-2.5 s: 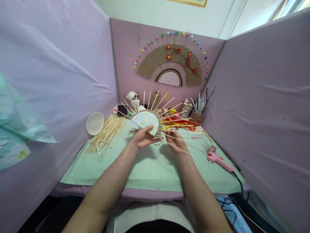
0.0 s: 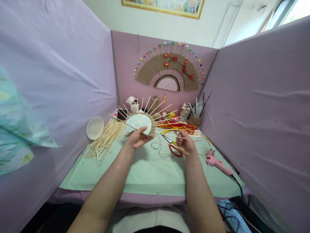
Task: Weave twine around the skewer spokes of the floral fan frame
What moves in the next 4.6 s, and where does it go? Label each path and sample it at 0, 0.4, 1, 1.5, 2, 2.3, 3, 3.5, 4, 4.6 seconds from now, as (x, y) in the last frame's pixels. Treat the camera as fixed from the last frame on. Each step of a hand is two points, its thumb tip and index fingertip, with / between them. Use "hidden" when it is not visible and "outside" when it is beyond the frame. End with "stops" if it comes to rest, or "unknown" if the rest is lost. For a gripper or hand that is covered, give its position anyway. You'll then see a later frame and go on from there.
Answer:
floral fan frame with skewer spokes: (141, 122) (152, 129) (154, 130) (154, 129) (144, 124) (143, 124) (151, 128) (159, 133) (159, 133) (149, 126)
strand of jute twine: (162, 142) (169, 140) (170, 141) (170, 141) (162, 143) (162, 143) (166, 144) (174, 138) (175, 137) (166, 141)
left hand: (148, 128)/(149, 125) (158, 136)/(160, 134) (160, 139)/(163, 136) (159, 139)/(162, 134) (151, 131)/(152, 124) (150, 130)/(151, 124) (155, 136)/(158, 130) (160, 144)/(165, 136) (160, 145)/(167, 136) (152, 134)/(156, 126)
right hand: (180, 131)/(182, 133) (177, 133)/(180, 131) (179, 131)/(182, 131) (180, 131)/(182, 131) (186, 130)/(187, 135) (189, 130)/(189, 135) (179, 133)/(182, 132) (177, 132)/(179, 130) (184, 131)/(187, 131) (185, 130)/(187, 134)

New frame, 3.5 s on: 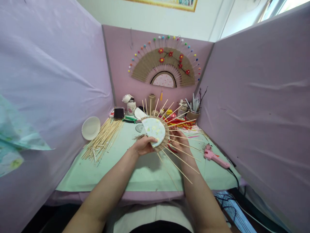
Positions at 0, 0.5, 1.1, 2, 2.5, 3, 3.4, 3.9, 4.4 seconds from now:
floral fan frame with skewer spokes: (155, 131) (156, 131) (146, 124) (150, 128) (155, 132) (156, 132) (151, 128) (149, 129) (158, 135)
strand of jute twine: (171, 135) (172, 133) (163, 139) (168, 133) (171, 132) (170, 132) (169, 132) (170, 132) (173, 132)
left hand: (157, 141)/(163, 133) (158, 142)/(164, 133) (149, 132)/(152, 124) (148, 136)/(158, 128) (152, 139)/(159, 131) (151, 141)/(160, 130) (148, 134)/(155, 126) (145, 133)/(154, 126) (151, 142)/(163, 133)
right hand: (174, 128)/(176, 127) (180, 128)/(184, 127) (182, 126)/(184, 131) (181, 127)/(183, 128) (178, 128)/(180, 127) (177, 127)/(179, 127) (188, 125)/(189, 130) (190, 125)/(191, 130) (180, 127)/(183, 127)

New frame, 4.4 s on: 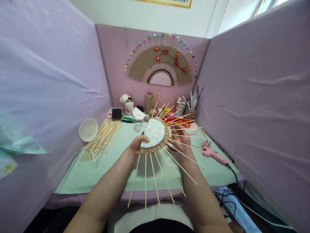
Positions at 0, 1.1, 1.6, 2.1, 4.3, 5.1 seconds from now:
floral fan frame with skewer spokes: (155, 134) (153, 134) (155, 136) (154, 138) (155, 149) (162, 150)
strand of jute twine: (171, 131) (168, 130) (171, 130) hidden (162, 133) (167, 133)
left hand: (149, 141)/(161, 131) (147, 141)/(157, 129) (149, 144)/(160, 131) (150, 145)/(159, 130) (153, 148)/(158, 146) (158, 155)/(158, 168)

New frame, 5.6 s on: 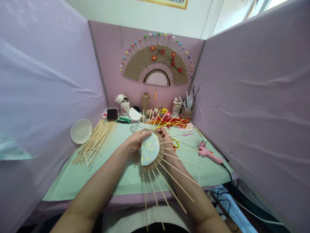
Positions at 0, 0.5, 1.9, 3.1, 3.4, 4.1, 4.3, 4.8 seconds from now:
floral fan frame with skewer spokes: (145, 150) (131, 148) (130, 149) (129, 151) (131, 152) (138, 159) stops
strand of jute twine: (159, 130) (140, 122) (148, 122) (149, 122) (148, 123) (144, 129) (144, 129) (146, 129)
right hand: (161, 126)/(160, 131) (141, 113)/(144, 115) (155, 110)/(159, 113) (161, 109)/(162, 110) (154, 113)/(156, 116) (143, 119)/(144, 123) (143, 119)/(144, 123) (147, 118)/(150, 120)

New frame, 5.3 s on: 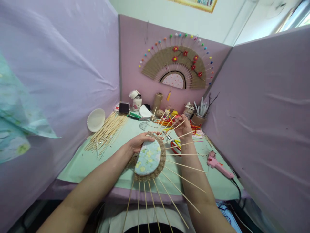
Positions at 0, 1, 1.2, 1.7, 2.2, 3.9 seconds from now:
floral fan frame with skewer spokes: (150, 158) (152, 160) (153, 161) (154, 160) stops
strand of jute twine: (168, 128) (150, 132) (152, 131) (158, 129) (166, 129) (163, 127)
left hand: (155, 141)/(161, 134) (158, 142)/(159, 139) (158, 141)/(159, 138) (160, 141)/(162, 139) (160, 141)/(163, 141) (158, 136)/(163, 132)
right hand: (182, 114)/(182, 119) (147, 126)/(150, 123) (149, 125)/(151, 122) (158, 121)/(161, 119) (177, 116)/(180, 116) (165, 113)/(167, 111)

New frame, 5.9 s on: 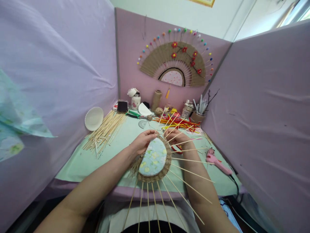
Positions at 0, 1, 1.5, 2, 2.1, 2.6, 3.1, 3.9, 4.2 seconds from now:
floral fan frame with skewer spokes: (155, 159) (149, 152) (142, 147) (136, 142) (137, 143) (143, 142) (141, 102) (148, 140) (148, 141)
red and yellow scissors: (176, 146) (176, 146) (176, 146) (176, 142) (175, 142) (183, 153) (217, 150) (226, 214) (216, 201)
strand of jute twine: (162, 134) (161, 136) (154, 130) (161, 131) (161, 131) (161, 131) hidden hidden hidden
left hand: (159, 135)/(157, 133) (151, 130)/(152, 129) unknown
right hand: (166, 138)/(167, 137) (162, 138)/(162, 139) (156, 132)/(157, 134) (176, 142)/(177, 143) (175, 145)/(176, 145) (182, 154)/(186, 156) (211, 149)/(212, 147) (228, 219)/(225, 219) (214, 204)/(210, 204)

